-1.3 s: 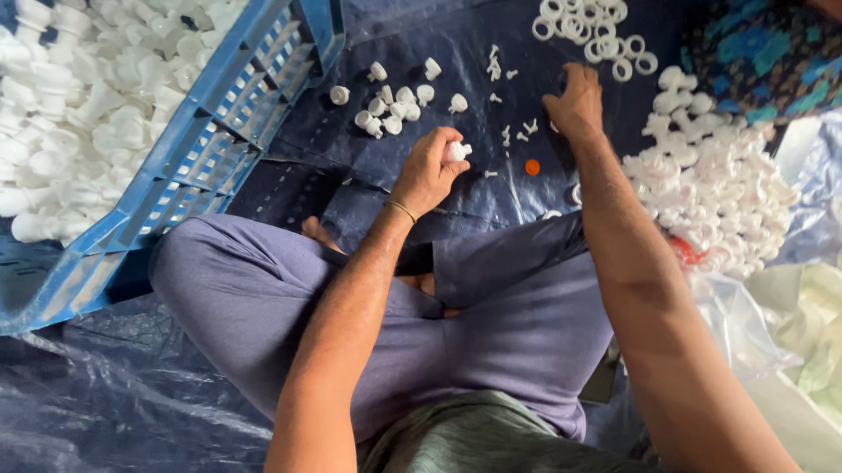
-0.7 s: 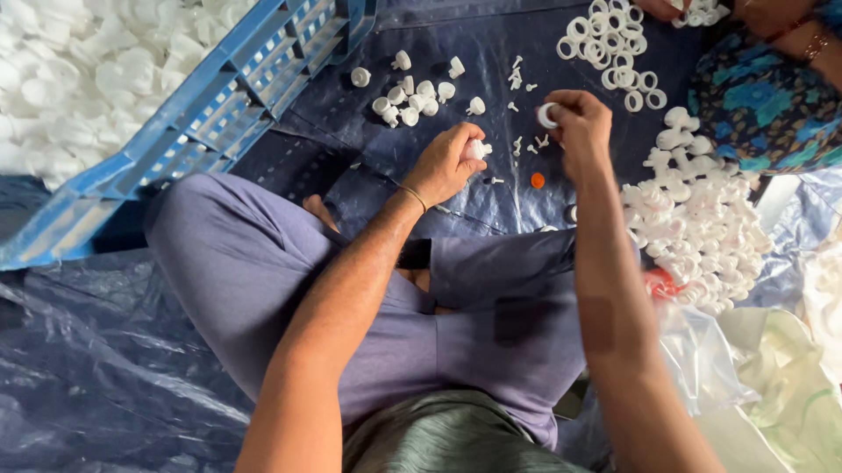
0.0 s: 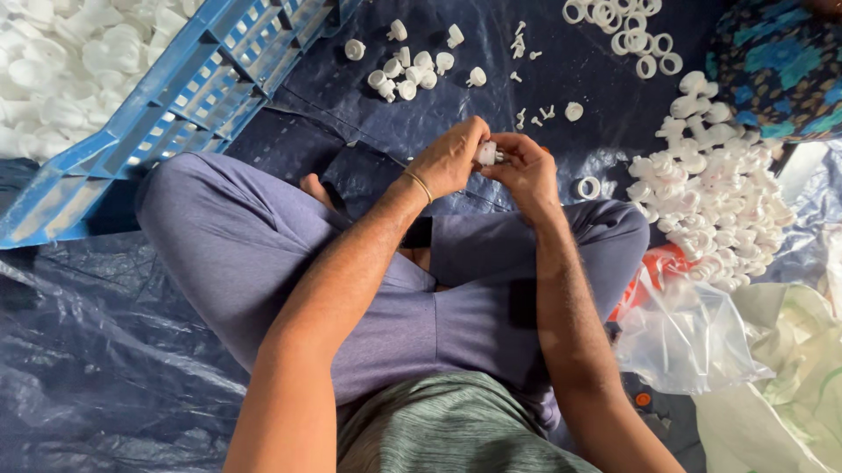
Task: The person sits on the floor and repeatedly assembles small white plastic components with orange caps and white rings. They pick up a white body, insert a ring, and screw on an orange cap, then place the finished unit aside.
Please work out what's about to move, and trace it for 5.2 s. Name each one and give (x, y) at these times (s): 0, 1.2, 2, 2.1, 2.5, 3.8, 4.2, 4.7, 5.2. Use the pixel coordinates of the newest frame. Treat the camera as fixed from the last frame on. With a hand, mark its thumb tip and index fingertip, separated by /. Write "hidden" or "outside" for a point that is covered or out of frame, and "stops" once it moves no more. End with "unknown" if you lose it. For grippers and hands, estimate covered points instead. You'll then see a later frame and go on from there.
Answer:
white plastic valve body: (487, 154) (479, 165) (470, 139) (470, 147) (469, 151) (444, 151) hidden hidden hidden
left hand: (477, 157)/(482, 134) (471, 174)/(483, 135) (468, 151)/(471, 100) (471, 160)/(478, 113) (477, 165)/(477, 121) (445, 161)/(437, 94) (439, 153)/(434, 98) (443, 152)/(440, 104) (452, 143)/(447, 99)
right hand: (487, 166)/(492, 140) (473, 180)/(488, 159) (478, 146)/(472, 158) (475, 142)/(472, 158) (476, 133)/(472, 141) (466, 122)/(464, 138) (666, 188)/(660, 159) (587, 121)/(571, 129) (558, 114)/(551, 129)

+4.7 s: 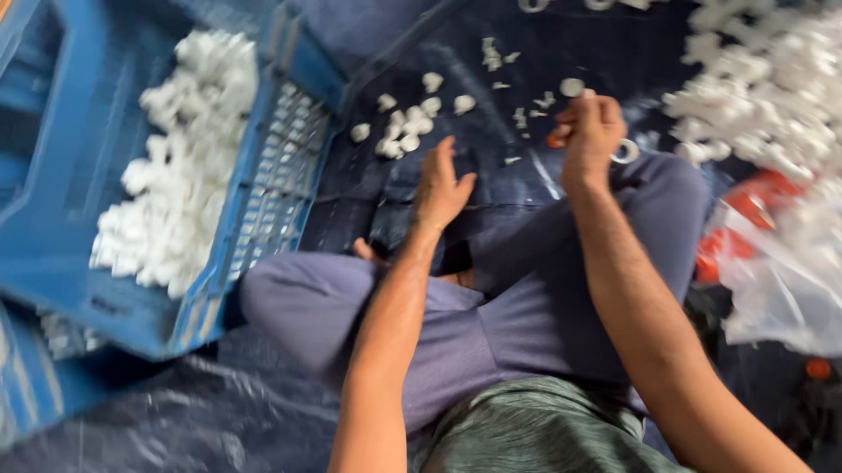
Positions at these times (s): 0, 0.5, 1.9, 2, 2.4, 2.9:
small white plastic pin: (512, 160) (512, 160) hidden hidden (507, 138) hidden
left hand: (471, 175)/(449, 138) (474, 164)/(452, 131) (481, 166)/(478, 162) (495, 162)/(495, 151) (508, 161)/(509, 112) (483, 121)/(478, 83)
right hand: (590, 89)/(579, 103) (558, 96)/(559, 112) (505, 157)/(509, 152) (507, 146)/(510, 140) (514, 128)/(515, 125) (529, 140)/(531, 139)

